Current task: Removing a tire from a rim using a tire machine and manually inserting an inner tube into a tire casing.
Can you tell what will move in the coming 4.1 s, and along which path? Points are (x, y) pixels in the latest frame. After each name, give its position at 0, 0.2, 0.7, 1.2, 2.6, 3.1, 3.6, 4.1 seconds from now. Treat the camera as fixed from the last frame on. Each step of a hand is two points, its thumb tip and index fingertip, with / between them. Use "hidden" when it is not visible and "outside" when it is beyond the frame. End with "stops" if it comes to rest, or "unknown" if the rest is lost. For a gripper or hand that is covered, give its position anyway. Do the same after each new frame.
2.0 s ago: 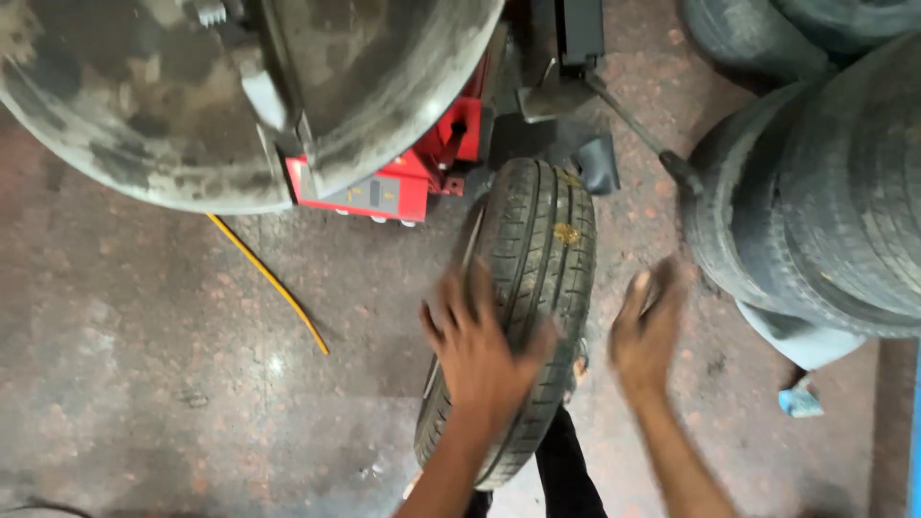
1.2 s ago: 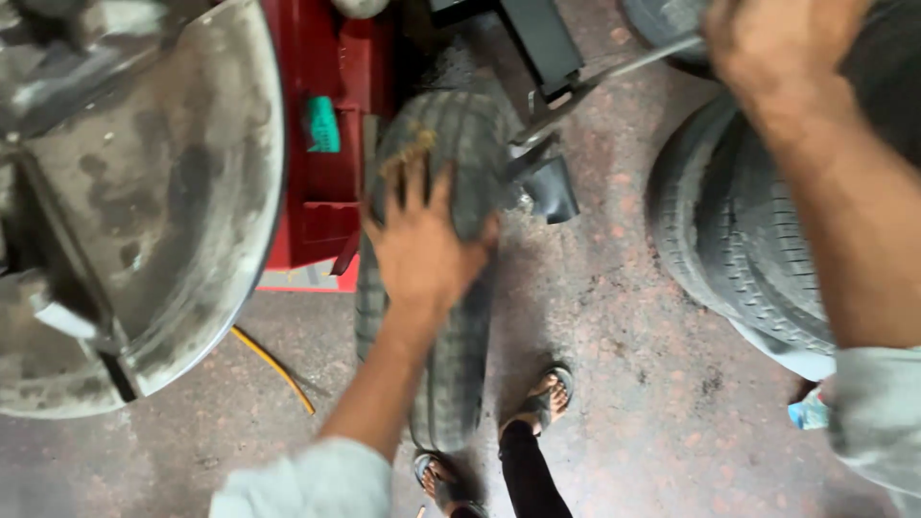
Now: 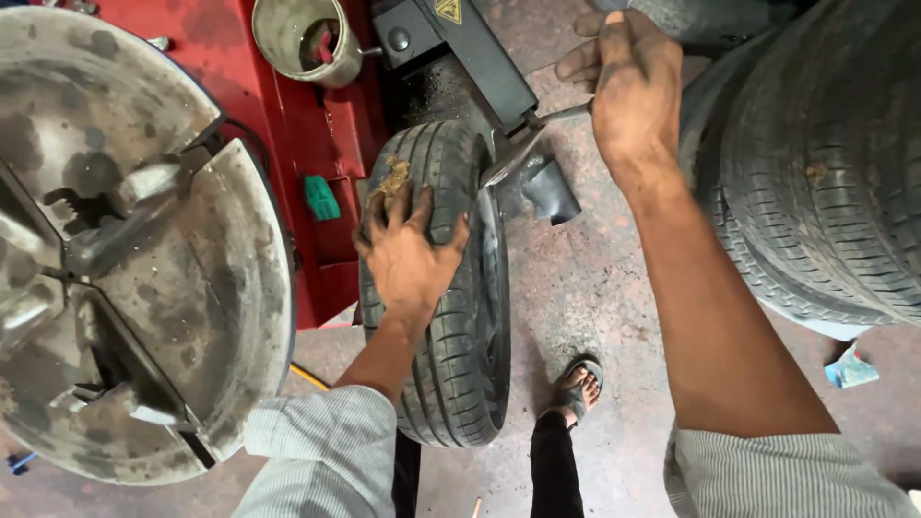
car wheel with black steel rim: (435, 283) (433, 283) (433, 281) (436, 282) (438, 277) (443, 290) (465, 283) (439, 278)
black bead breaker arm with handle: (508, 109) (509, 112) (514, 113) (526, 116) (525, 124) (520, 136) (540, 140) (506, 108)
left hand: (461, 220)/(426, 189) (458, 221)/(424, 190) (459, 222)/(425, 189) (462, 222)/(429, 189) (462, 219)/(428, 182) (462, 223)/(430, 191) (485, 261)/(397, 214) (476, 277)/(378, 243)
right hand: (619, 10)/(579, 29) (617, 13)/(578, 29) (618, 19)/(577, 38) (614, 35)/(576, 46) (564, 89)/(535, 72) (537, 138)/(536, 115) (577, 129)/(580, 127) (590, 73)/(612, 48)

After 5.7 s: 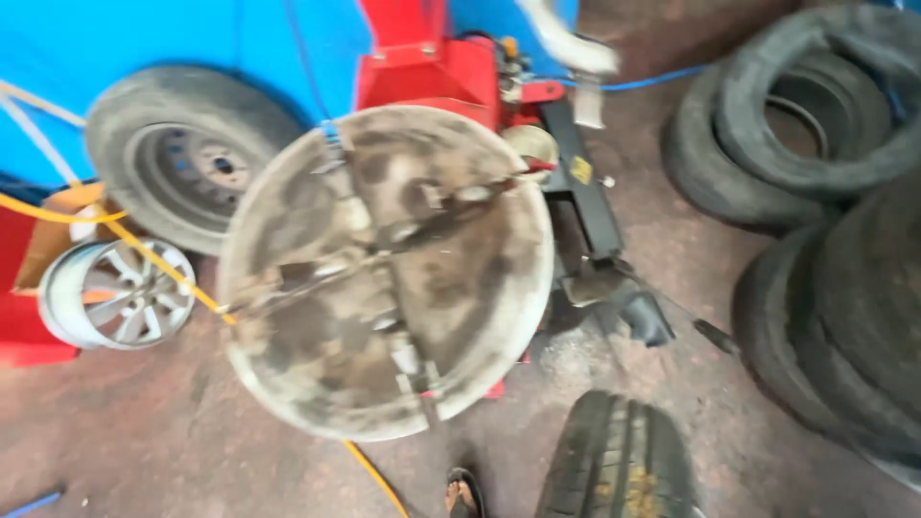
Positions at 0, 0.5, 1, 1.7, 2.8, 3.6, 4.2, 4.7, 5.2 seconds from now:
car wheel with black steel rim: hidden (512, 346) (441, 210) (422, 229) (413, 249) (413, 241) (409, 231) (422, 262) (445, 248)

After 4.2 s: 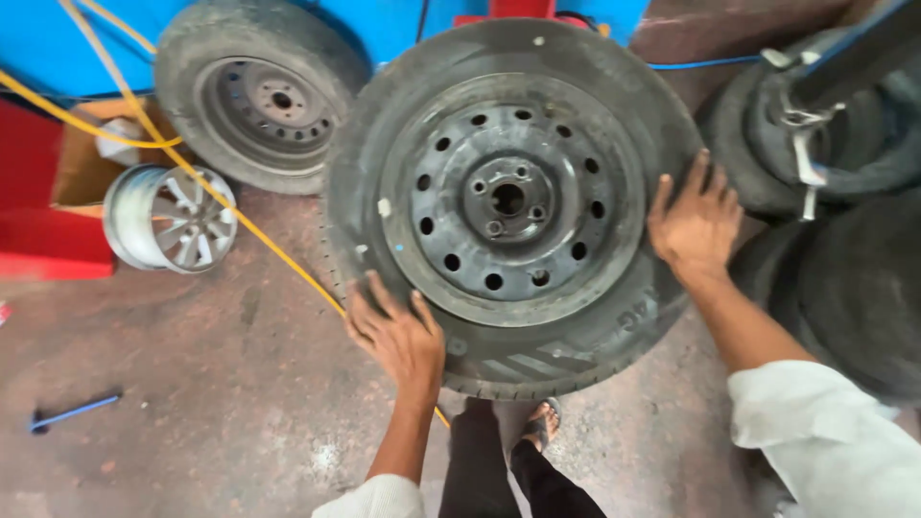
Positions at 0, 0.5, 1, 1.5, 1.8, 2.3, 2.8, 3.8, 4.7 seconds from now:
car wheel with black steel rim: (508, 206) (509, 232) (529, 222) (535, 223) (536, 181) hidden hidden hidden hidden
left hand: (416, 293)/(369, 274) (661, 398)/(658, 326) (662, 385)/(671, 314) (668, 385)/(678, 335) (596, 382)/(613, 334) unknown
right hand: (664, 181)/(708, 150) (675, 205)/(706, 164) (684, 109)/(705, 79) (677, 128)/(711, 103) (724, 413)/(771, 409) outside outside outside outside

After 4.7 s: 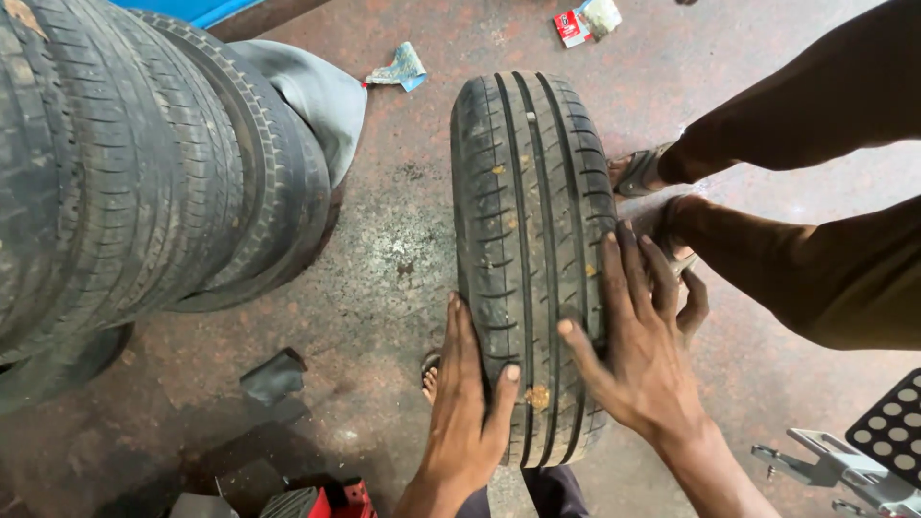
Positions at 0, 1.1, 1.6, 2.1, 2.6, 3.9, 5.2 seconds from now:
loose tire with yellow-stained tread: (532, 266) (525, 262) (519, 251) (517, 253) (512, 253) (513, 265) (526, 269)
left hand: (507, 358)/(456, 301) (508, 285)/(465, 219) (486, 202)/(466, 142) (493, 356)/(458, 297) (489, 350)/(453, 289) (498, 354)/(459, 295) (505, 362)/(477, 304)
right hand: (562, 325)/(618, 238) (534, 332)/(587, 255) (536, 323)/(595, 246) (534, 318)/(588, 237) (554, 306)/(578, 218) (556, 255)/(592, 184) (568, 375)/(604, 305)

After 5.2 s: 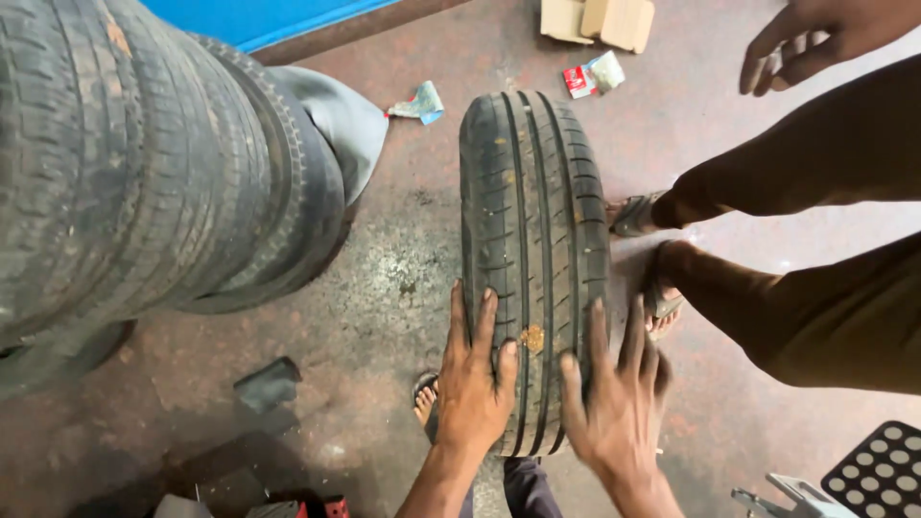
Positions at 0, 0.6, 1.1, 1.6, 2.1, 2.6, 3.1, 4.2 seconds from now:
loose tire with yellow-stained tread: (534, 270) (535, 255) (534, 188) (534, 201) (533, 203) (528, 147) (504, 142) (542, 121)
left hand: (511, 344)/(488, 291) (505, 244)/(481, 198) (503, 165)/(464, 138) (518, 161)/(463, 141) (465, 165)/(431, 133) (522, 177)/(466, 124) (526, 173)/(463, 121) (529, 167)/(476, 111)
right hand: (566, 357)/(602, 298) (583, 340)/(622, 306) (572, 274)/(604, 223) (578, 279)/(628, 236) (607, 214)/(625, 165) (565, 150)/(590, 72) (593, 58)/(600, 12) (592, 190)/(632, 113)

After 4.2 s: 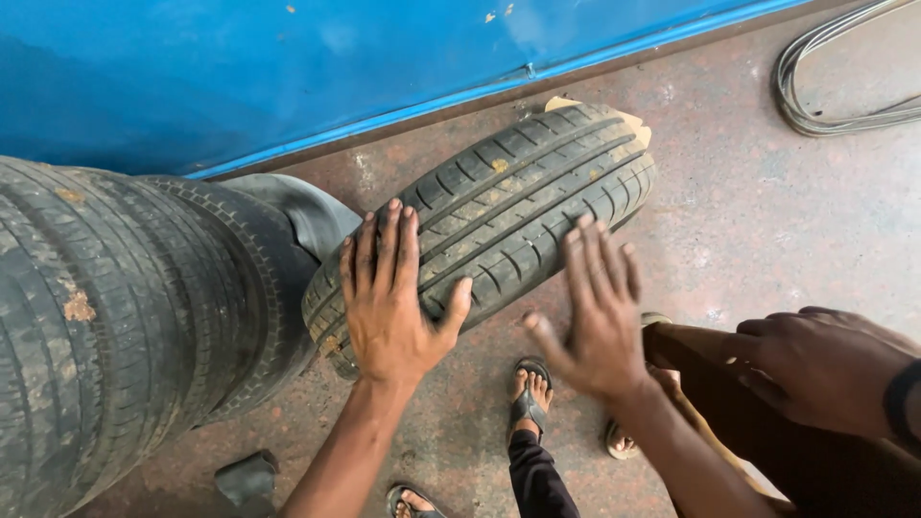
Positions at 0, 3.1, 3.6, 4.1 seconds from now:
right hand: (533, 309)/(581, 229) (123, 91)/outside unknown

